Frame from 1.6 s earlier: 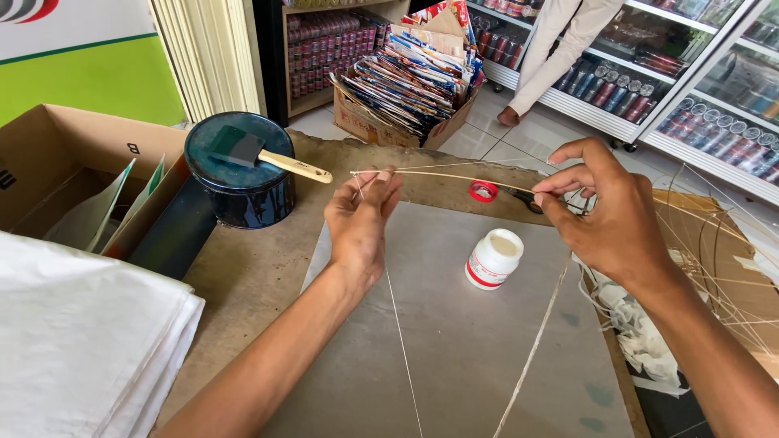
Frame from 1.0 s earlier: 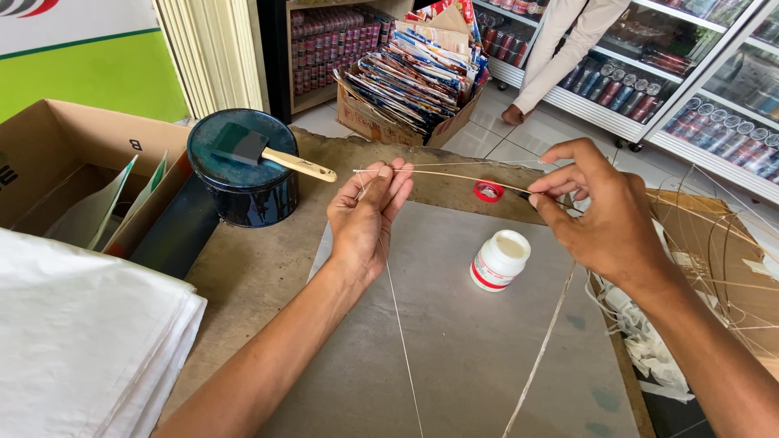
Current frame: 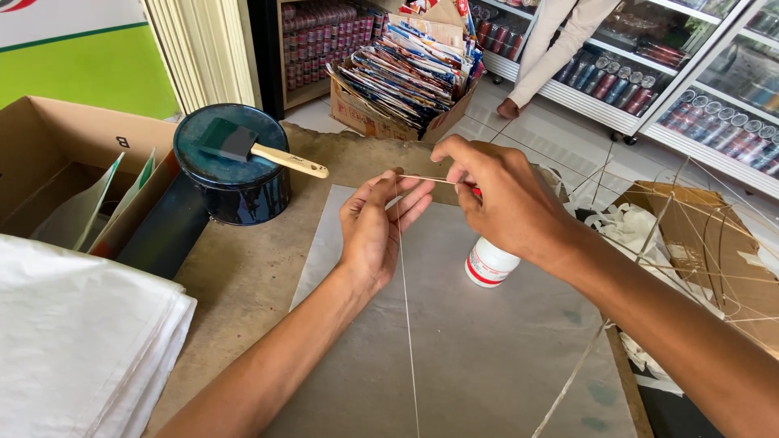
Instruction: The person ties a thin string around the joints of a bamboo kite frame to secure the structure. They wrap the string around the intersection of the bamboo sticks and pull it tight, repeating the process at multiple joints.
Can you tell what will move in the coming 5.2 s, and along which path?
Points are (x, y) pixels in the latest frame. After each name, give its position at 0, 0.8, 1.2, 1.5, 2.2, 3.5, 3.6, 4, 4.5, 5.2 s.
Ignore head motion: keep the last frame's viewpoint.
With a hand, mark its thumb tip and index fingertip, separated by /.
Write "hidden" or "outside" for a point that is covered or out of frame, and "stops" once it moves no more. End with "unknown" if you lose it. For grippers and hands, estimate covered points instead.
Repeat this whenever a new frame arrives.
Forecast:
left hand: (391, 173)/(403, 171) (386, 183)/(395, 173) (383, 187)/(395, 171) (383, 191)/(395, 174) (382, 203)/(395, 174) (385, 209)/(398, 176) (385, 208)/(397, 176) (383, 209)/(396, 178) (382, 206)/(395, 183) (374, 200)/(400, 164)
right hand: (465, 188)/(440, 162) (476, 206)/(405, 176) (474, 209)/(405, 181) (478, 207)/(413, 171) (478, 210)/(426, 187) (479, 218)/(423, 188) (479, 218)/(427, 191) (482, 205)/(429, 183) (480, 202)/(436, 187) (485, 190)/(430, 153)

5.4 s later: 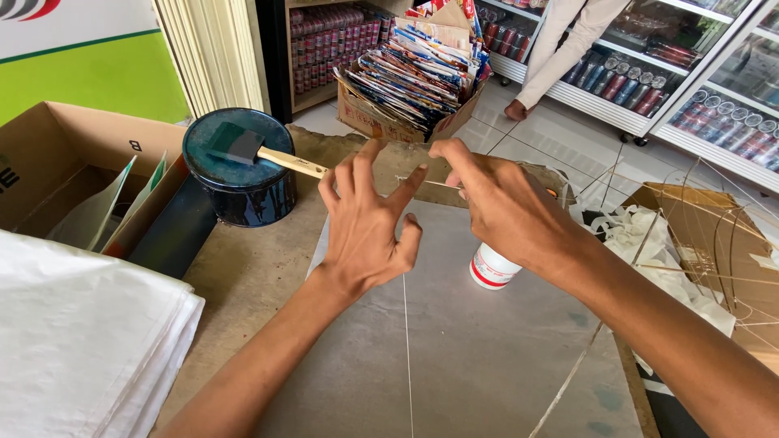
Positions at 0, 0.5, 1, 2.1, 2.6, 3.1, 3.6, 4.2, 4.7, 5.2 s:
bamboo kite frame with string: (602, 322) (610, 331) (598, 322) (555, 306) (530, 308) (504, 303) (483, 275) (477, 267) stops
white glue jar with red label: (493, 268) (493, 268) (493, 268) (493, 268) (493, 268) (493, 268) (493, 268) (493, 268) (503, 256) (469, 184)
left hand: (409, 220)/(423, 169) (422, 232)/(419, 194) (476, 256)/(465, 243) (536, 309)/(551, 292) (520, 326)/(539, 284) (501, 310)/(515, 271) (483, 291)/(494, 244) (474, 279)/(487, 235) stops
right hand: (482, 188)/(439, 153) (487, 191)/(445, 159) (465, 194)/(451, 143) (426, 188)/(406, 136) (398, 190)/(375, 136) (453, 153)/(466, 92) (622, 215)/(649, 155) (519, 303)/(566, 265) (496, 284)/(532, 234) (458, 199)/(499, 160)

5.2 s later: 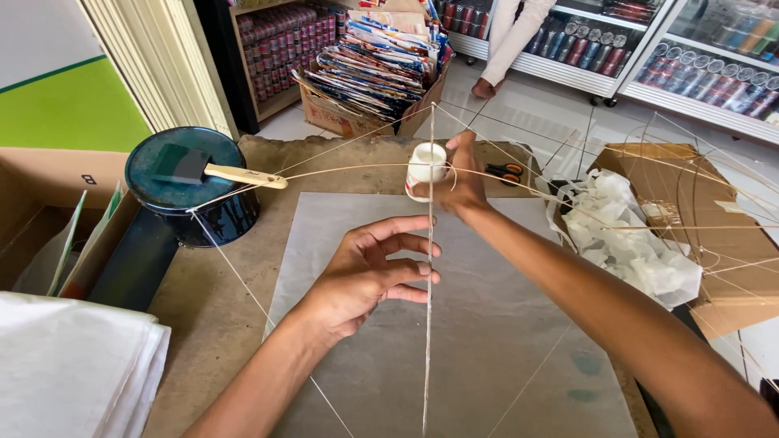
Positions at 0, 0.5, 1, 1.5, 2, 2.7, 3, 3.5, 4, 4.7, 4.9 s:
bamboo kite frame with string: (430, 258) (430, 256) (426, 255) (432, 239) (436, 141) (425, 122) (419, 116) (409, 122) (431, 127) (446, 144) (444, 144)
white glue jar with red label: (425, 172) (415, 156) (438, 154) stops
left hand: (425, 272)/(437, 224) (424, 273)/(436, 225) (419, 269)/(431, 218) (426, 251)/(436, 192) (440, 161)/(440, 93) (421, 135)/(421, 51) (409, 134)/(414, 49) (404, 136)/(402, 44) (431, 144)/(430, 59) (450, 155)/(446, 66) (448, 159)/(448, 69)
right hand: (416, 188)/(451, 143) (411, 177)/(447, 132) (445, 240)/(439, 208) (469, 276)/(470, 241) (467, 238)/(489, 201) (509, 237)/(544, 209) (473, 269)/(498, 242) (615, 221)/(698, 230) (567, 185)/(530, 179) (467, 255)/(459, 209) (467, 251)/(465, 210)

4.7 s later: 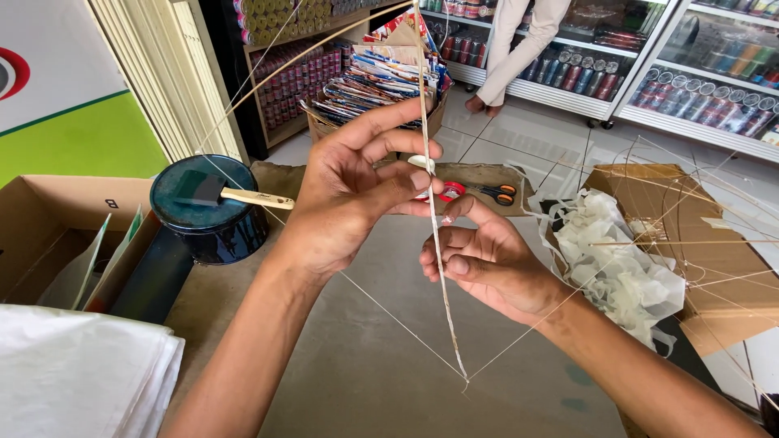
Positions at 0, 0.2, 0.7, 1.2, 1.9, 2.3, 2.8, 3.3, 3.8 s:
bamboo kite frame with string: (430, 170) (428, 171) (428, 175) (421, 171) (402, 160) (396, 170) (407, 197) (417, 218) (416, 234)
left hand: (431, 180)/(426, 107) (429, 184)/(428, 110) (428, 186)/(427, 114) (426, 186)/(424, 107) (335, 113)/(319, 48) (322, 132)/(341, 27) (326, 154)/(354, 85) (329, 157)/(362, 137) (336, 160)/(363, 160)
right hand: (451, 266)/(445, 227) (451, 264)/(450, 227) (445, 269)/(452, 232) (455, 261)/(473, 224) (460, 267)/(483, 228) (465, 277)/(485, 240) (471, 287)/(484, 244) (479, 302)/(497, 275) (476, 311)/(493, 296)

